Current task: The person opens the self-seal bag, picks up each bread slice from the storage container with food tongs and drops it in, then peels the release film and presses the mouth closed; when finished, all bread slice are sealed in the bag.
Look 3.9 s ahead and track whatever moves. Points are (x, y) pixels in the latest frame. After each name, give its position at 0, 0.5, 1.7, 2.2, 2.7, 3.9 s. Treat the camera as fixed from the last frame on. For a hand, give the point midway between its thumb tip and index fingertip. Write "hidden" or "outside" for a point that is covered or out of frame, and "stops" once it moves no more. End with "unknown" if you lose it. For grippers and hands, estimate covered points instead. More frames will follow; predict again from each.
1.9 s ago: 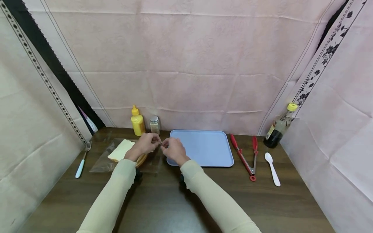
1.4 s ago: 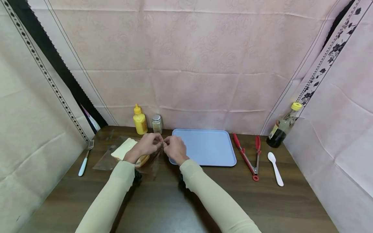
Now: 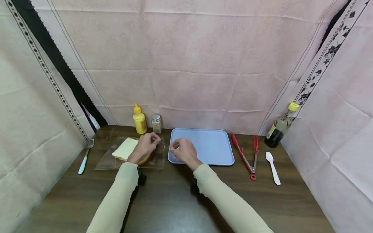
thin clear release film strip: (165, 147) hidden (191, 179) (194, 179) (191, 180) (191, 180)
left hand: (158, 141) (158, 142) (158, 142) (156, 137) (154, 141) (144, 127)
right hand: (169, 148) (179, 161) (210, 183) (215, 179) (210, 169) (154, 155)

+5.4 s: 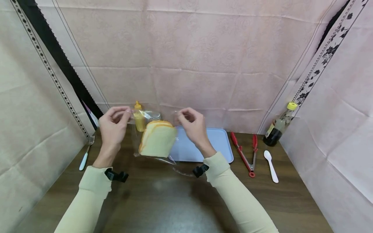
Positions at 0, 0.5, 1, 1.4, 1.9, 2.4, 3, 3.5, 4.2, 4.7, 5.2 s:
clear self-seal bag with bread slices: (156, 137) (161, 136) (161, 140) (168, 142) (169, 141) (174, 143) (179, 145) (186, 144) (182, 138) (185, 140) (193, 144)
left hand: (130, 110) (136, 111) (142, 116) (141, 119) (141, 115) (145, 116) (148, 121) (157, 129) (166, 112) (168, 114) (169, 117)
right hand: (175, 115) (181, 115) (181, 117) (186, 113) (188, 113) (189, 112) (195, 109) (203, 108) (209, 125) (215, 127) (221, 126)

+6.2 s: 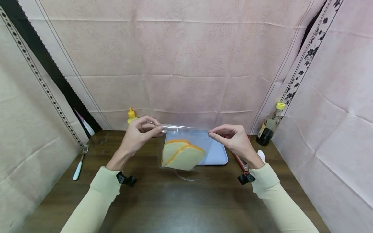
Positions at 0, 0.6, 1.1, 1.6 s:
clear self-seal bag with bread slices: (184, 150) (149, 154) (128, 168) (128, 163)
left hand: (159, 128) (117, 137) (114, 138) (117, 140)
right hand: (209, 135) (171, 136) (151, 142) (157, 141)

